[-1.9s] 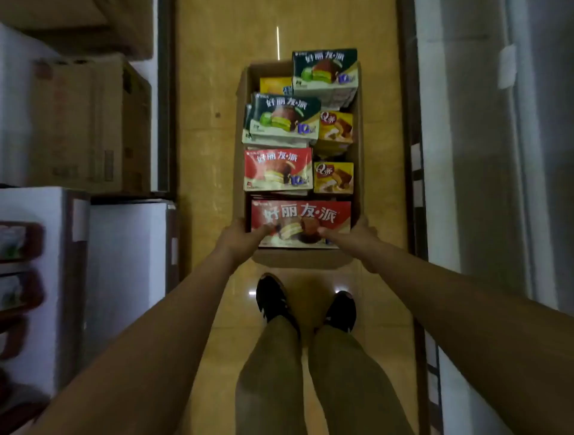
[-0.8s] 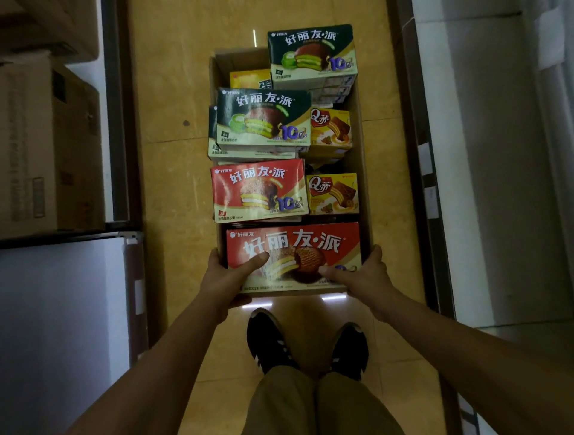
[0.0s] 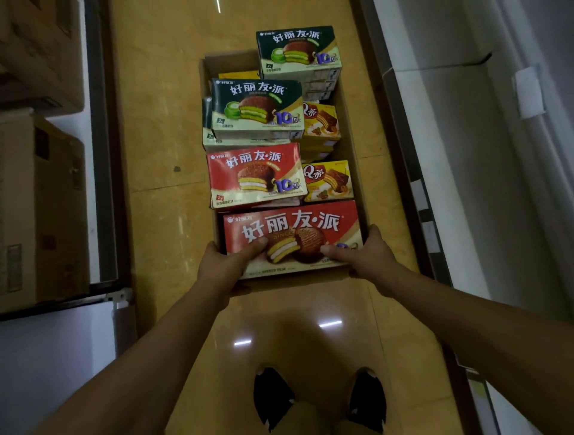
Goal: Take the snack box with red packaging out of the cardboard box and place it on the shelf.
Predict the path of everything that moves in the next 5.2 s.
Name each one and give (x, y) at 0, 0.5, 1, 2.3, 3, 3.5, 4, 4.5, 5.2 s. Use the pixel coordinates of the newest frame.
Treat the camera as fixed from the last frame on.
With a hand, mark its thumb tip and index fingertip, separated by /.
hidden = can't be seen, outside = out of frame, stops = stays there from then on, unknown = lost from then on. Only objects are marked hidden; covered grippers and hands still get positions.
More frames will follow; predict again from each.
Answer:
open cardboard box of snacks: (283, 169) (268, 102) outside outside outside outside outside outside outside
stack of large red Choco Pie boxes: (292, 238) (277, 168) (269, 82) outside outside outside outside outside outside
stack of small red Choco Pie boxes: (257, 175) (243, 104) (234, 15) outside outside outside outside outside outside
left hand: (267, 239)/(238, 241) (252, 166)/(232, 177) (246, 80)/(227, 102) outside outside outside outside outside outside
right hand: (322, 249)/(353, 231) (304, 176)/(336, 171) (296, 73)/(330, 93) outside outside outside outside outside outside

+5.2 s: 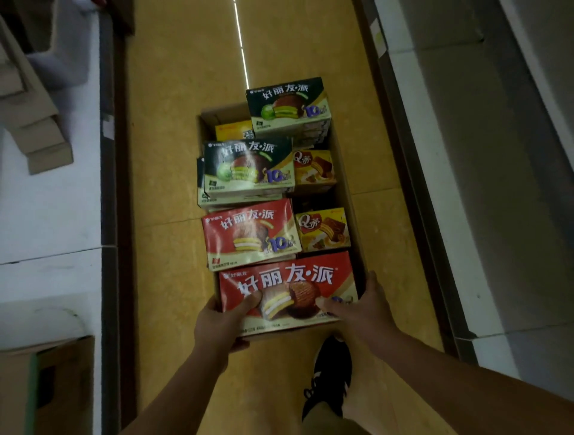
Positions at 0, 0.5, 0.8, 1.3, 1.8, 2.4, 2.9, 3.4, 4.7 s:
open cardboard box of snacks: (279, 217) (278, 223) (274, 228) (274, 228) (274, 228) (274, 228) (274, 228) (274, 228) hidden
stack of large red Choco Pie boxes: (288, 292) (289, 293) (287, 298) (287, 298) (290, 299) (290, 309) (323, 307) hidden hidden
left hand: (263, 294)/(243, 298) (260, 297)/(238, 296) (265, 302)/(216, 284) (265, 293)/(242, 289) (252, 272)/(256, 279) (253, 281)/(256, 283) (261, 264)/(258, 256) unknown
right hand: (313, 300)/(365, 268) (320, 301)/(373, 270) (314, 307)/(368, 269) (311, 293)/(328, 272) (337, 244)/(321, 269) (349, 249)/(329, 267) (434, 208)/(379, 258) unknown

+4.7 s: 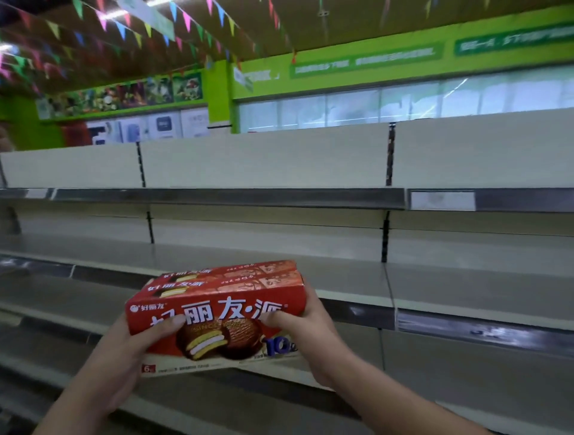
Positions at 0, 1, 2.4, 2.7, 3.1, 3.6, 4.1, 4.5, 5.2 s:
stack of large red Choco Pie boxes: (218, 323) (351, 257) (346, 251) (346, 251) (348, 251) (347, 261) (347, 261) hidden hidden
left hand: (190, 324)/(175, 293) (333, 248)/(318, 233) (324, 248)/(317, 232) (327, 250)/(315, 233) (321, 245)/(289, 229) (246, 301)/(222, 266) outside outside outside
right hand: (261, 324)/(280, 276) (377, 265)/(390, 245) (364, 258)/(375, 237) (362, 262)/(375, 240) (363, 257)/(390, 242) (278, 321)/(296, 270) outside/(174, 414) outside outside

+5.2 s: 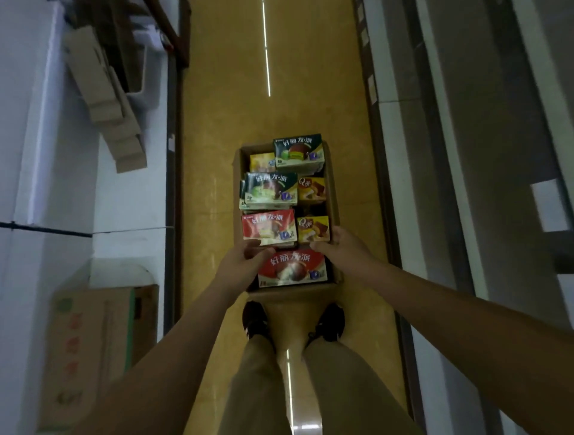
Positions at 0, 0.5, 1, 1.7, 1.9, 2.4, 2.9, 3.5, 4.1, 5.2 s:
stack of large red Choco Pie boxes: (291, 267) (291, 267) (289, 266) (290, 266) (289, 266) (295, 266) (310, 245) (335, 172) outside hidden
left hand: (272, 248)/(263, 242) (280, 261)/(270, 261) (279, 262)/(272, 261) (279, 260)/(272, 260) (279, 262)/(271, 260) (282, 263)/(275, 259) (294, 241)/(283, 234) (317, 158)/(301, 150) outside unknown
right hand: (307, 241)/(318, 233) (305, 258)/(315, 254) (301, 256)/(312, 258) (304, 250)/(310, 255) (305, 250)/(311, 252) (310, 247)/(317, 248) (332, 222)/(339, 225) (376, 142)/(385, 146) outside unknown

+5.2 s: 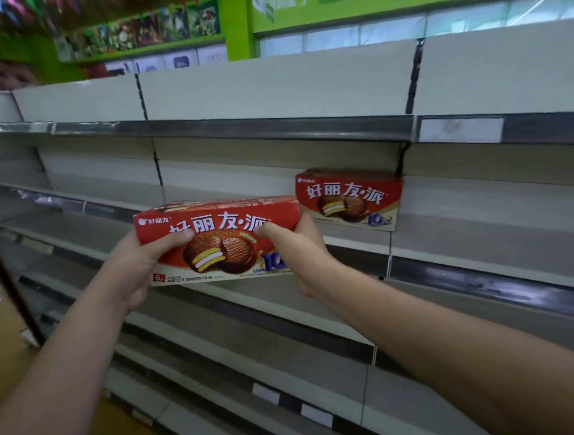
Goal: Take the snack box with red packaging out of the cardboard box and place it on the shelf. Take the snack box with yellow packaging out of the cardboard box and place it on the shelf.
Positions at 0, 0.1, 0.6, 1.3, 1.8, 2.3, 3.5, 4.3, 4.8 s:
stack of large red Choco Pie boxes: (218, 241) (232, 226) (322, 212) (345, 214) (342, 216) (341, 213) hidden hidden hidden
left hand: (195, 238)/(181, 216) (211, 224)/(194, 202) (302, 206)/(285, 189) (327, 207)/(312, 192) (323, 205)/(301, 187) (305, 203)/(271, 176) outside outside outside
right hand: (254, 228)/(276, 206) (269, 214)/(292, 191) (356, 207)/(378, 186) (376, 221)/(395, 196) (380, 224)/(396, 198) (364, 216)/(400, 173) outside outside outside

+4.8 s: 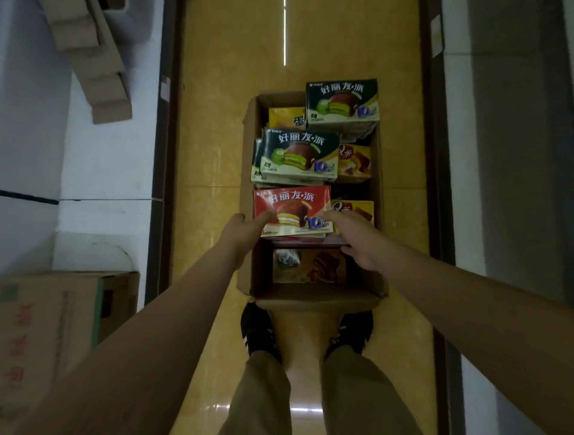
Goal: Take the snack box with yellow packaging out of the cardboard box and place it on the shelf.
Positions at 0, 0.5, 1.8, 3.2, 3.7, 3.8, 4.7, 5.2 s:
left hand: (274, 207)/(244, 214) (297, 212)/(286, 208) (291, 211)/(283, 209) unknown
right hand: (315, 209)/(335, 214) (303, 204)/(315, 209) (302, 211)/(312, 212) unknown

